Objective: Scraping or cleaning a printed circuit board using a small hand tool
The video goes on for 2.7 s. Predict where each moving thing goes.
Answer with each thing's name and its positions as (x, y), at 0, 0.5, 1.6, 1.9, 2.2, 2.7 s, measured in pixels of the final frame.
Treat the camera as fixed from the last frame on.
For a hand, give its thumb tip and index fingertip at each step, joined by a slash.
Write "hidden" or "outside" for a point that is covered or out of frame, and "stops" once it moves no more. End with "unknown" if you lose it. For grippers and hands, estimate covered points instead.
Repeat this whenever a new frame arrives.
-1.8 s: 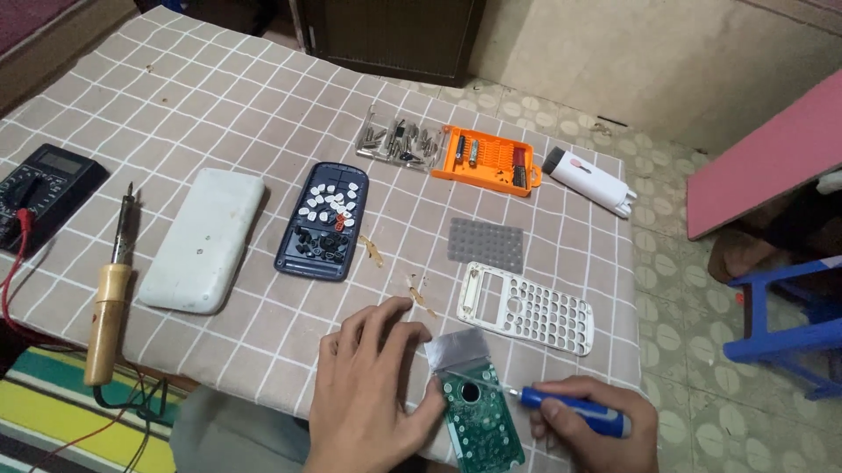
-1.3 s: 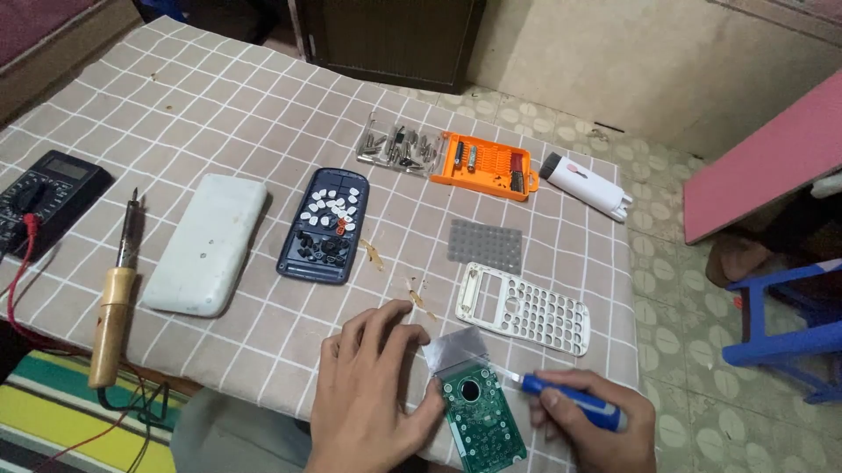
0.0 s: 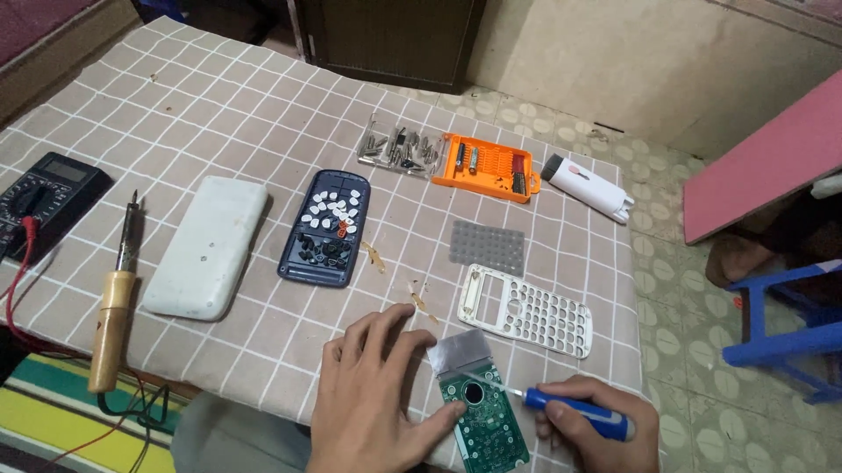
right hand: (545, 403)/(535, 392) (553, 390)/(545, 375) (548, 393)/(542, 381) (542, 404)/(534, 385) stops

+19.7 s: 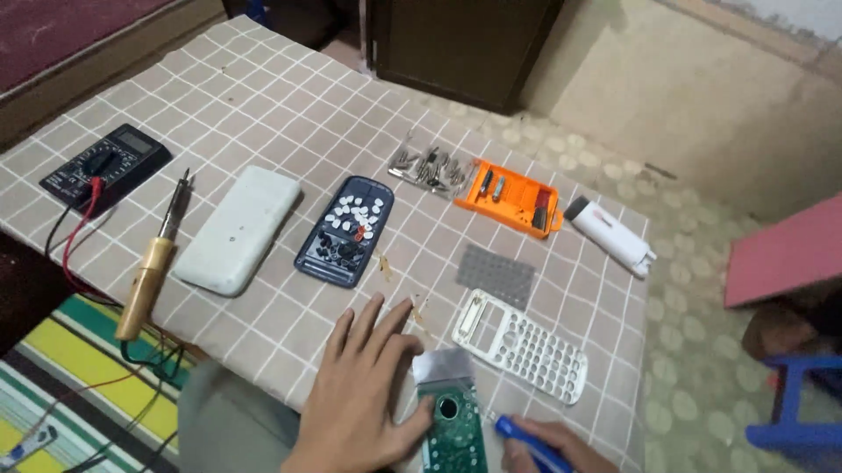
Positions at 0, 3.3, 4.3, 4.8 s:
blue-handled screwdriver: (521, 439) (528, 463) (522, 429) (522, 427)
left hand: (436, 406)/(422, 361) (433, 386)/(424, 345) (437, 398)/(425, 355) (437, 398)/(426, 352)
right hand: (505, 442)/(510, 411) outside (518, 431)/(519, 409) (509, 430)/(506, 409)

